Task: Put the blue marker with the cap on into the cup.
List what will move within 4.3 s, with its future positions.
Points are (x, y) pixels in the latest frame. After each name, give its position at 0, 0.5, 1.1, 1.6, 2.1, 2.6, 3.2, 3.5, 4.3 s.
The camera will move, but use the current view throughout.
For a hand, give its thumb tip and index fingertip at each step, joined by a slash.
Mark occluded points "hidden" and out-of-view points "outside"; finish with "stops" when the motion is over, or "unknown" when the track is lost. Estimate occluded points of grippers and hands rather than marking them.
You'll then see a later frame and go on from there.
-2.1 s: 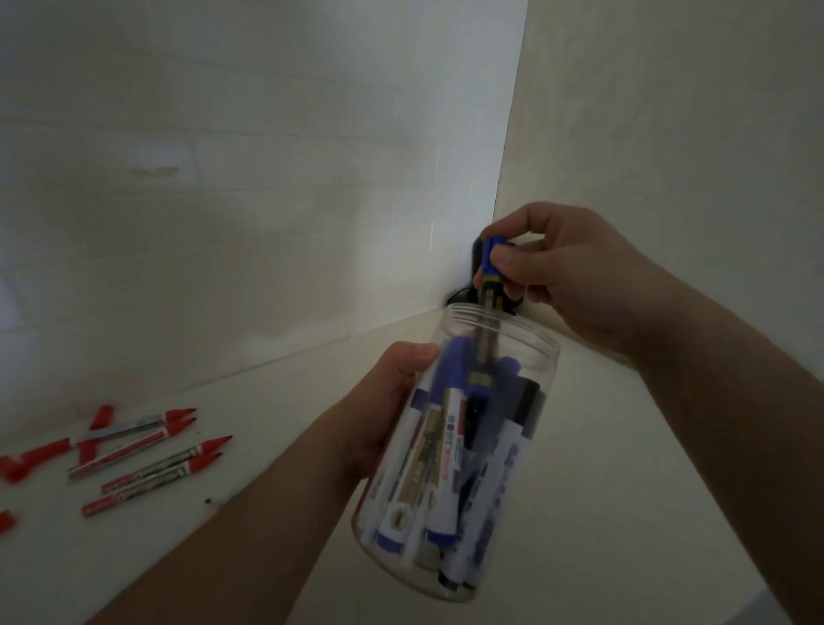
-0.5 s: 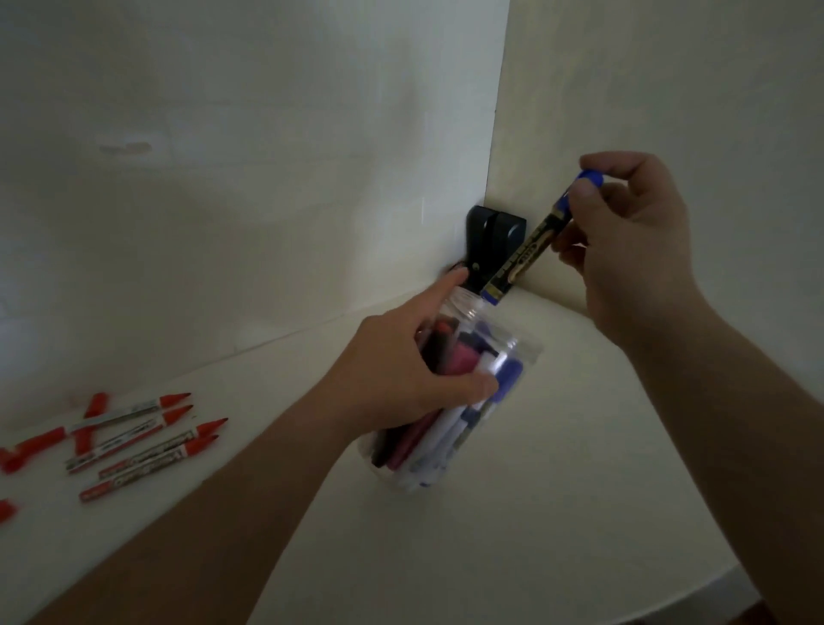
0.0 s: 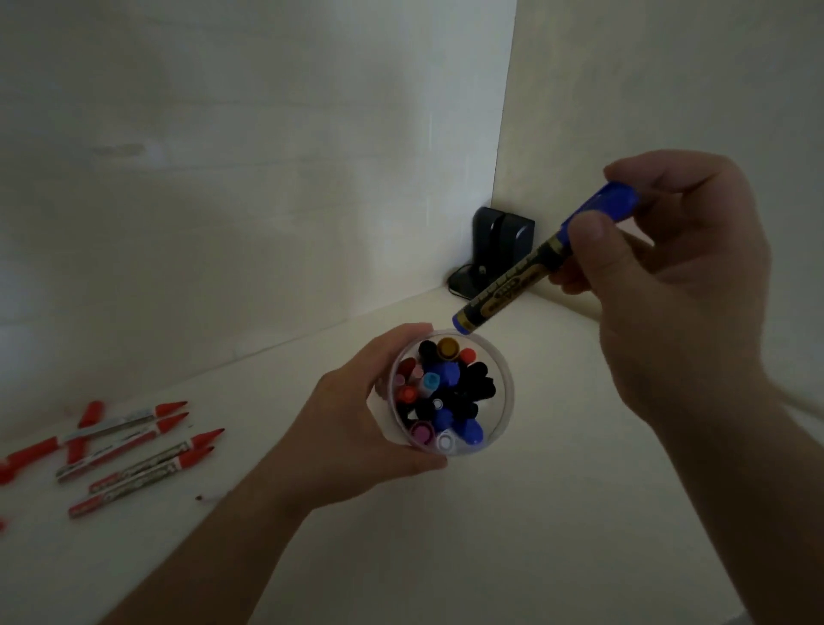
clear plastic jar of markers: (444, 392) hidden hidden (407, 359) (428, 373) (440, 381) (439, 390) (424, 379) (429, 395)
black and gold marker with blue cap: (543, 259) hidden hidden (573, 340) (492, 362) (531, 320) (457, 395) (424, 428) (436, 439)

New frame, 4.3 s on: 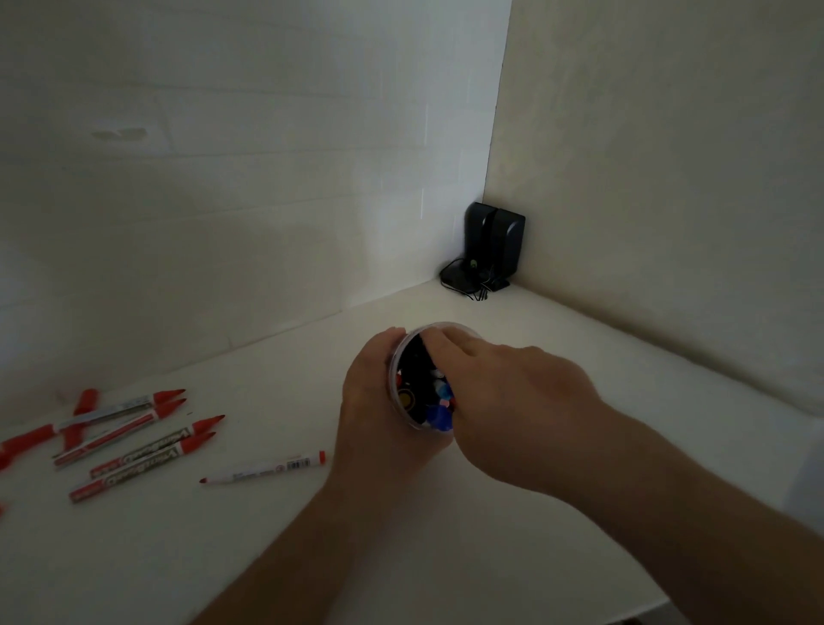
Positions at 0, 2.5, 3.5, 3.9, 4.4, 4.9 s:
clear plastic jar of markers: (431, 378) (441, 375) (434, 376) (418, 360) (429, 371) (425, 366)
black and gold marker with blue cap: (440, 417) (453, 414) (447, 400) (444, 394) hidden hidden
left hand: (450, 421)/(414, 336) (455, 430)/(400, 335) (451, 382)/(401, 334) (441, 377)/(379, 323) (457, 409)/(392, 332) (454, 399)/(385, 332)
right hand: (448, 398)/(422, 321) (469, 363)/(455, 354) (417, 399)/(408, 354) (405, 427)/(414, 372) (427, 402)/(447, 299) (414, 383)/(414, 326)

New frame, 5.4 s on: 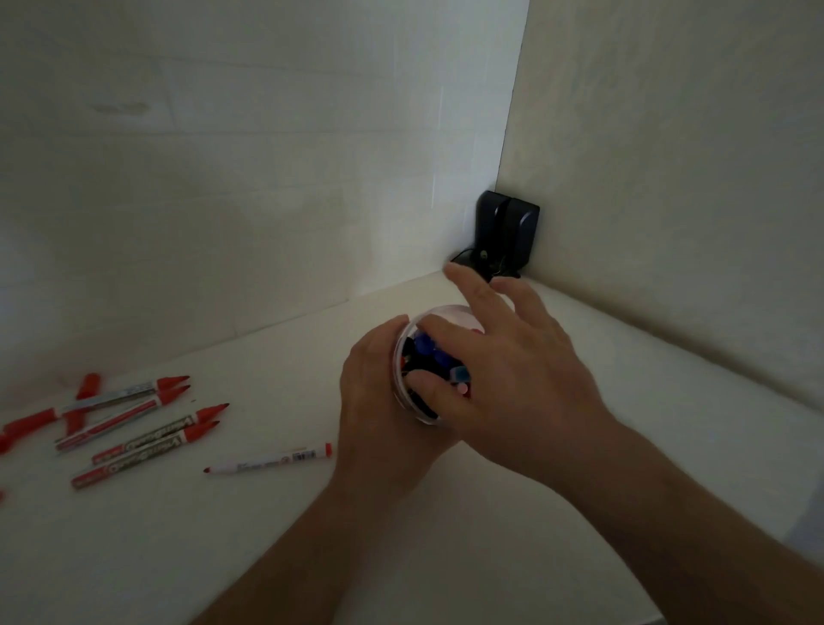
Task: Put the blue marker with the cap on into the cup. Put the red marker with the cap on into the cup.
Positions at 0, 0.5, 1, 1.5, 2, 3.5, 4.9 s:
clear plastic jar of markers: (438, 363) (460, 342) stops
thin white marker with red tip: (269, 460) (269, 460) (269, 460) (245, 454) (256, 407) (286, 431) (244, 382)
red marker cap: hidden outside outside outside (160, 424) (171, 478) hidden
slim red marker cap: (75, 421) (75, 421) (75, 421) (75, 421) (75, 421) (75, 421) (195, 359)
left hand: (475, 396)/(411, 320) (489, 351)/(430, 295) (230, 403)/(241, 383) outside (186, 435)/(172, 409) (198, 477)/(185, 460) (194, 357)/(203, 351)
right hand: (412, 374)/(417, 324) (445, 354)/(470, 290) (416, 396)/(410, 365) (230, 464)/(242, 456) (249, 411)/(243, 406) (269, 439)/(275, 435) (245, 385)/(228, 380)

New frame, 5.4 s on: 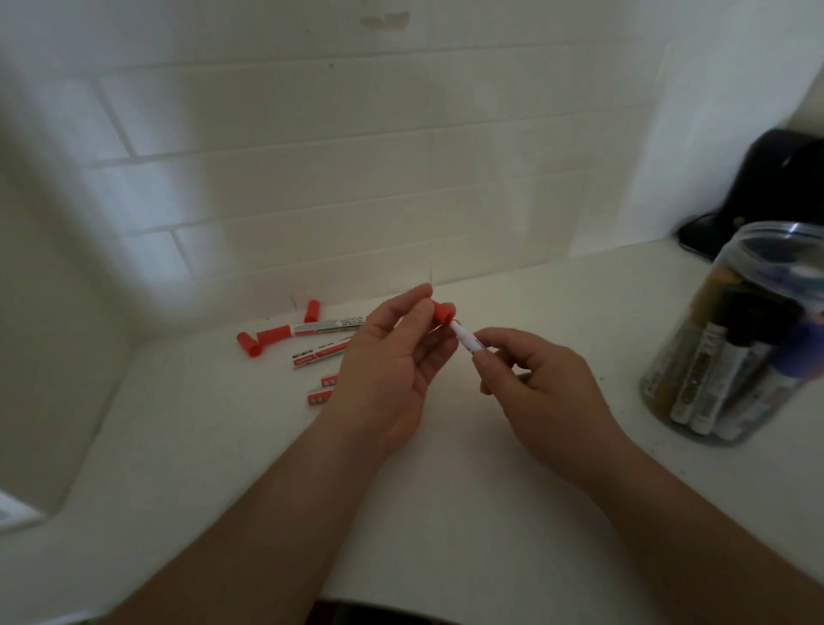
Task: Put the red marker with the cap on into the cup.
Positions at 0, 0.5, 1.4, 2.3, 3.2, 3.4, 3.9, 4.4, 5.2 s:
thin white marker with red tip: (482, 352) (487, 362) outside (743, 391) stops
red marker with gold label: (322, 396) (322, 396) (322, 396) (322, 396) (356, 385) (357, 396) (457, 332) (482, 361) (469, 359)
red marker cap: hidden hidden (425, 441) (425, 441) (396, 423) (419, 409) (546, 304) (537, 305) (502, 319)
slim red marker cap: (442, 313) (461, 333) outside (775, 346) stops
left hand: (427, 306)/(434, 290) (450, 324)/(453, 310) (544, 400)/(562, 363) (572, 426)/(588, 390) (323, 393)/(325, 383) (336, 414)/(328, 399) (432, 355)/(427, 376) (463, 388)/(457, 404) (455, 376)/(454, 394)
right hand: (477, 349)/(465, 344) (481, 349)/(474, 348) outside (795, 286)/(787, 308) (377, 441)/(373, 415) (405, 421)/(401, 417) (547, 288)/(540, 291) (545, 290)/(535, 294) (513, 303)/(514, 298)

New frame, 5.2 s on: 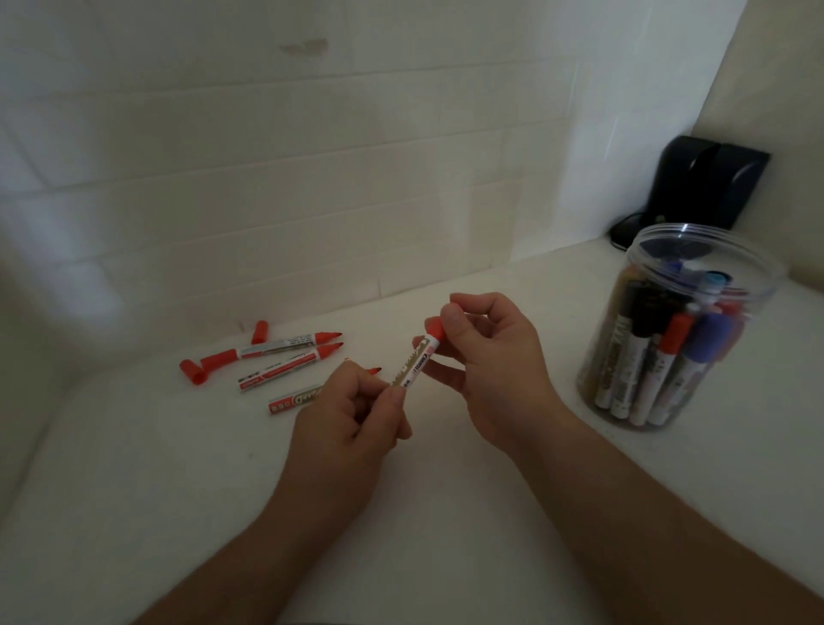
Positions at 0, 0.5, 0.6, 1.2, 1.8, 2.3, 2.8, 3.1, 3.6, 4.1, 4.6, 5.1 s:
red marker with gold label: (411, 369) (402, 375) (405, 361) (817, 166) (636, 365) stops
red marker with gold label: (312, 394) (312, 394) (312, 394) (312, 394) (312, 394) (312, 394) (311, 404) (378, 345) (460, 321) (469, 317) (450, 328) (445, 336)
red marker cap: (438, 327) (429, 333) (438, 307) outside (650, 325) stops
red marker cap: (193, 371) (193, 371) (193, 371) (193, 371) (193, 371) (193, 371) (196, 371) (216, 380) (380, 315) (408, 338) (397, 354) (396, 356)
left hand: (394, 387)/(392, 405) (394, 392)/(386, 412) (398, 378)/(390, 396) (724, 405)/(637, 274) (721, 376)/(663, 270) (475, 376)/(486, 343) (176, 393)/(198, 370) (220, 378)/(220, 376) (369, 307)/(385, 312) (404, 342)/(404, 333) (410, 346)/(412, 332) (410, 346)/(414, 348)
right hand: (446, 311)/(448, 307) (434, 316)/(439, 310) (422, 320)/(435, 293) outside (700, 281)/(693, 311) (504, 313)/(488, 297) (329, 387)/(311, 382) (379, 318)/(371, 277) (465, 303)/(476, 300) (474, 301)/(497, 295) (452, 317)/(486, 300) (452, 321)/(479, 315)

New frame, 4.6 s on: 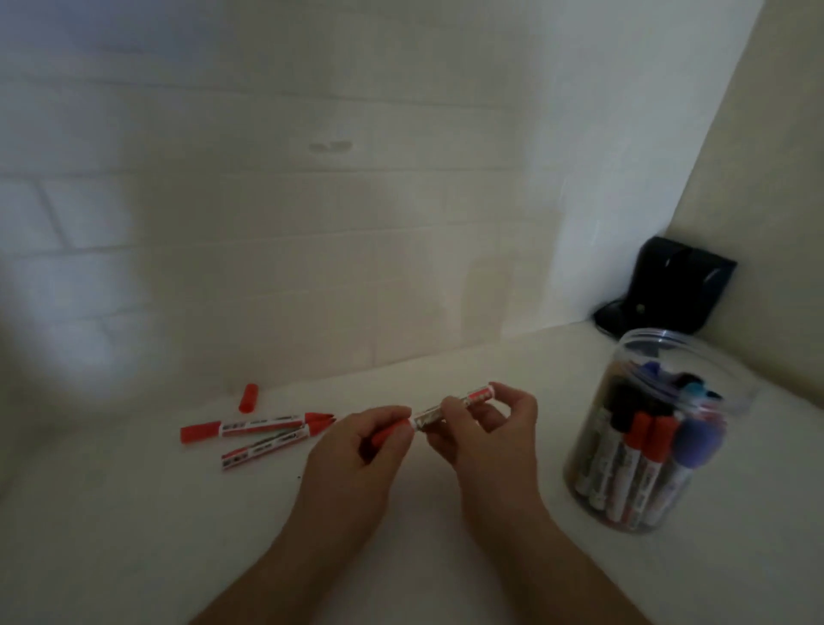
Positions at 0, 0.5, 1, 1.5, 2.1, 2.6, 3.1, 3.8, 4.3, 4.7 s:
red marker with gold label: (445, 410) (440, 418) (431, 412) (559, 397) (692, 382) (668, 445) (667, 445) (661, 468) (661, 479) (661, 479)
red marker with red and white label: (277, 443) (277, 443) (277, 443) (277, 443) (277, 443) (277, 443) (277, 443) (277, 443) (277, 443) (262, 464)
red marker cap: (390, 433) (389, 436) (373, 426) (581, 335) (722, 310) (701, 367) (682, 419) (675, 445) (681, 437) (681, 437)
left hand: (404, 426)/(407, 412) (405, 427)/(408, 430) (392, 417)/(388, 416) (487, 339)/(537, 350) (709, 489)/(653, 366) (707, 489)/(648, 365) (704, 489)/(648, 370) (695, 495)/(635, 369) (275, 395)/(301, 384) (188, 449)/(207, 411)
right hand: (447, 399)/(481, 383) (447, 402)/(474, 398) (439, 395)/(467, 400) (553, 374)/(561, 263) (708, 341)/(705, 273) (690, 402)/(671, 374) (692, 393)/(708, 385) (706, 412)/(680, 407) (387, 424)/(373, 405) (255, 454)/(263, 436)

